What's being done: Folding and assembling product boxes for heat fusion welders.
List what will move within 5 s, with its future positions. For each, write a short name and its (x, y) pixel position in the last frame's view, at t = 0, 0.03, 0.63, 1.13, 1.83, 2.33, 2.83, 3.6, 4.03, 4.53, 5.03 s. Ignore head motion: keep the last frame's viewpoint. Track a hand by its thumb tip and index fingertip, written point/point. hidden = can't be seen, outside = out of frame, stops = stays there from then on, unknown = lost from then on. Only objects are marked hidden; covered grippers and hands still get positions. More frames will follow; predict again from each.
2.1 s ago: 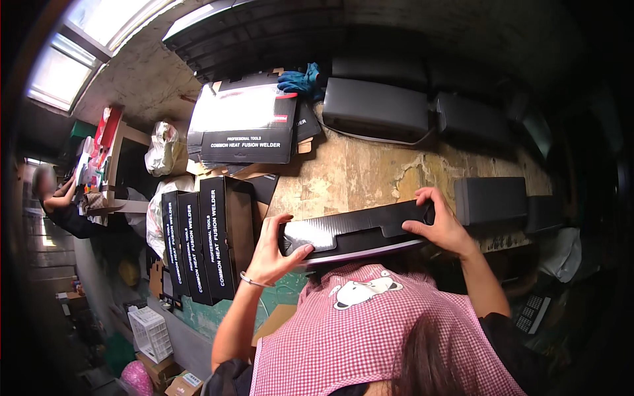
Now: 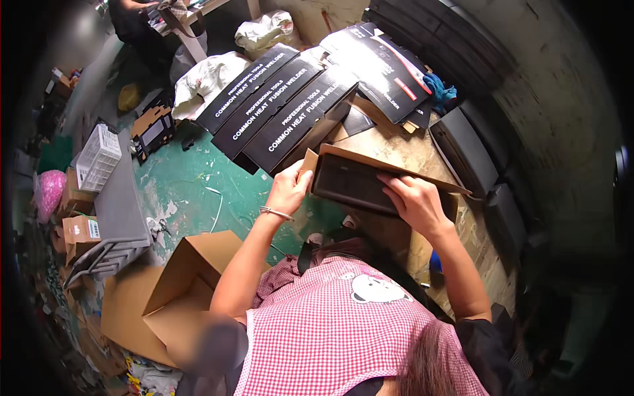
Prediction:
black welder product box: (381, 188) (382, 187) (377, 191) (371, 190) (378, 192) (369, 189) (345, 181) (370, 169) (372, 137) (213, 160) (152, 221)
bunch of three black welder boxes: (275, 107) (275, 107) (275, 107) (275, 107) (275, 107) (275, 107) (275, 107) (292, 150) (305, 157) (218, 226) (191, 265)
dark gray metal tool case: (359, 185) (360, 184) (368, 198) hidden hidden hidden hidden hidden hidden hidden hidden
left hand: (310, 172)/(309, 162) (312, 171)/(310, 162) (317, 169)/(321, 155) (338, 196)/(352, 161) (330, 205)/(354, 172) (373, 209)/(399, 183) (367, 193)/(372, 143) (242, 123)/(252, 120) (226, 171)/(232, 164) (183, 282)/(192, 273) (179, 319)/(187, 312)
right hand: (392, 191)/(387, 176) (393, 192)/(387, 178) (411, 223)/(417, 217) (398, 211)/(411, 176) (390, 218)/(393, 200) (393, 216)/(393, 211) (384, 191)/(365, 188) (364, 167)/(345, 169) (299, 163)/(286, 181) (184, 176)/(188, 199) (131, 243)/(142, 254)

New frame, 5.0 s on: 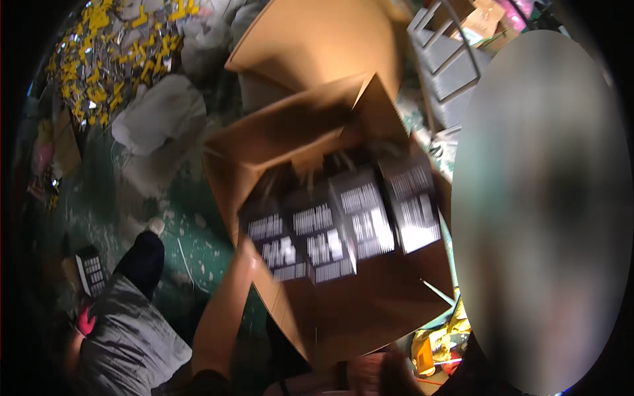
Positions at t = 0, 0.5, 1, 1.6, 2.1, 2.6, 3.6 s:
black welder product box: (411, 203) (332, 146) (332, 146) hidden hidden hidden hidden
bunch of three black welder boxes: (317, 226) (290, 156) stops
left hand: (228, 208)/(239, 207) (257, 282)/(231, 256) (239, 244)/(234, 238) (418, 346)/(436, 336) (448, 375)/(459, 368) outside/(455, 385) outside
right hand: (392, 144)/(361, 150) (393, 331)/(392, 321) outside/(385, 395) outside outside outside outside

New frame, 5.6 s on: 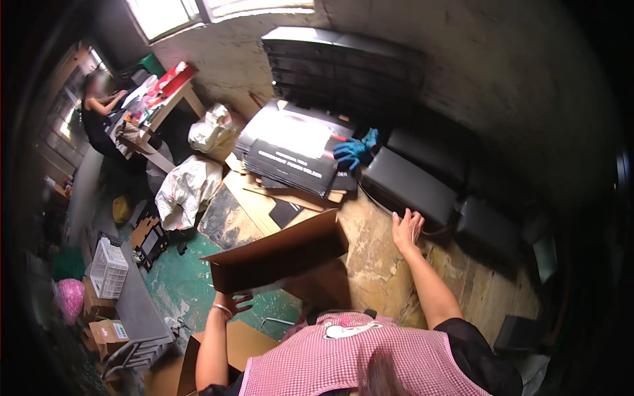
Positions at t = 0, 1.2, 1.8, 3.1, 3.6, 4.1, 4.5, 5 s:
black welder product box: (282, 259) (285, 268) (325, 261) (329, 260) (333, 261) (333, 258) stops
dark gray metal tool case: (408, 188) (379, 240) (314, 258) (325, 259) hidden hidden hidden hidden
left hand: (223, 276)/(239, 280) (240, 279)/(237, 272) (267, 262)/(265, 259) (256, 239)/(244, 224) (280, 281)/(275, 264) (296, 277)/(298, 250) (295, 279)/(299, 250) (336, 284)/(347, 242)
right hand: (392, 214)/(404, 209) (444, 202)/(451, 202) (342, 258)/(341, 247) (363, 280)/(380, 253) (362, 281)/(368, 267) (350, 276)/(352, 240) (347, 284)/(345, 275) (343, 276)/(347, 283)

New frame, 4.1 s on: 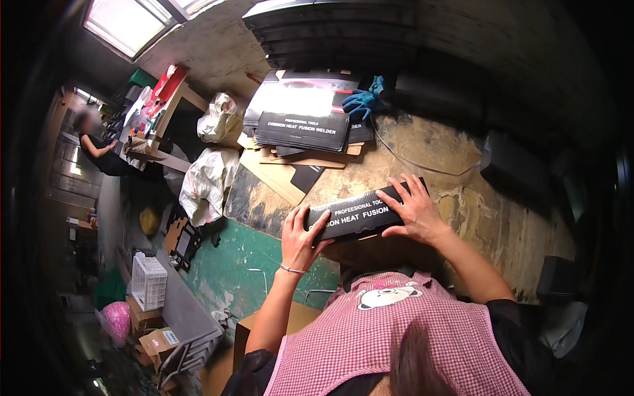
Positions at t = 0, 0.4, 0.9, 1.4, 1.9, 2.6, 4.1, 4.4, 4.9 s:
black welder product box: (365, 213) (366, 214) (364, 213) (291, 231) (223, 217) (244, 208) (250, 207) stops
stack of flat printed box blanks: (305, 114) (305, 114) (305, 114) (305, 114) (304, 118) (353, 144) (527, 224) stops
black welder product box: hidden hidden hidden hidden hidden (355, 143) (456, 255) (485, 243) (472, 254)
left hand: (331, 240)/(327, 211) (330, 243)/(329, 211) (372, 241)/(376, 194) (300, 250)/(286, 222) (225, 218)/(207, 209) (246, 210)/(229, 197) (387, 223)/(361, 192) (464, 239)/(461, 210) (456, 251)/(460, 220)
right hand: (385, 230)/(381, 192) (384, 239)/(379, 229) (377, 231)/(383, 237) (388, 177)/(385, 178) (333, 155)/(336, 168) (413, 187)/(412, 186) (546, 307)/(544, 276) (544, 259)/(555, 247) (531, 264)/(538, 249)

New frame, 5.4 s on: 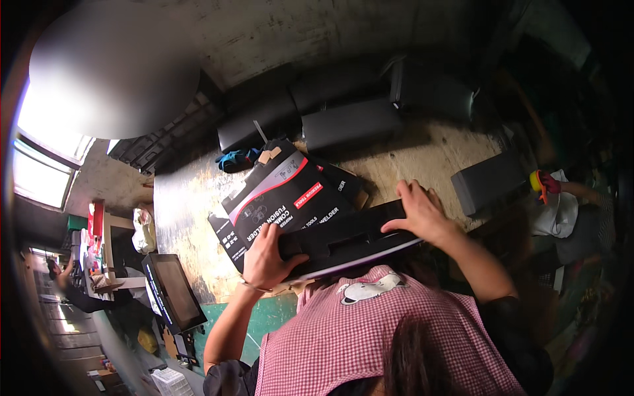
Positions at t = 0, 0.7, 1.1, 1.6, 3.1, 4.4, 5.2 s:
black welder product box: (345, 241) (283, 230) (275, 224) (263, 242) (285, 225) (289, 246) (280, 243)
dark gray metal tool case: (489, 181) (489, 181) (481, 178) (274, 259) hidden hidden hidden
left hand: (303, 258)/(281, 230) (220, 251)/(222, 240) (218, 297)/(224, 283) (243, 258)/(235, 251) (261, 276)/(236, 258) (275, 280)/(263, 247) (266, 277)/(263, 247)
right hand: (385, 228)/(401, 189) (485, 223)/(484, 215) (491, 204)/(496, 201) (378, 207)/(397, 205) (335, 212)/(330, 198) (314, 258)/(295, 218) (318, 238)/(291, 222)

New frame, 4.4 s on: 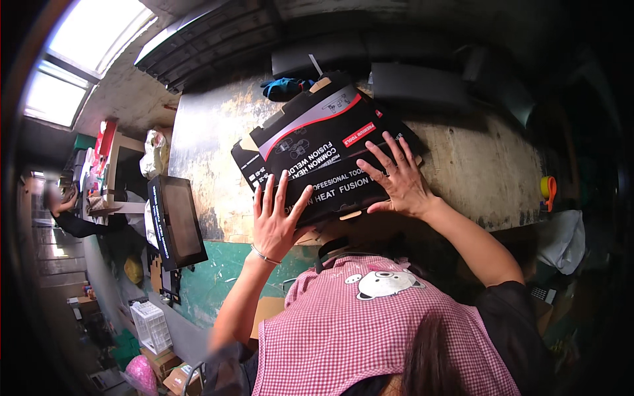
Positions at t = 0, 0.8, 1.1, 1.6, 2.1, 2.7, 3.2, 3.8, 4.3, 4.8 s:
black welder product box: (337, 190) (328, 185) (330, 188) (342, 190) (340, 187) (196, 206) (193, 213) stops
black welder product box: hidden hidden hidden hidden hidden (319, 159) (328, 155) (320, 174) (423, 191) (418, 186)
left hand: (310, 227)/(310, 184) (299, 220)/(309, 185) (310, 225)/(310, 186) (349, 217)/(338, 164) (351, 209)/(358, 174) (198, 217)/(178, 202) (271, 178)/(259, 178) (229, 190)/(207, 186) (345, 202)/(336, 169) (348, 187)/(343, 159)
right hand: (366, 209)/(357, 160) (370, 189)/(352, 162) (369, 193)/(352, 167) (361, 210)/(364, 208) (367, 205)/(368, 202) (404, 154)/(403, 143) (382, 133)/(386, 121) (438, 171)/(420, 144) (480, 183)/(491, 159) (472, 180)/(473, 157)

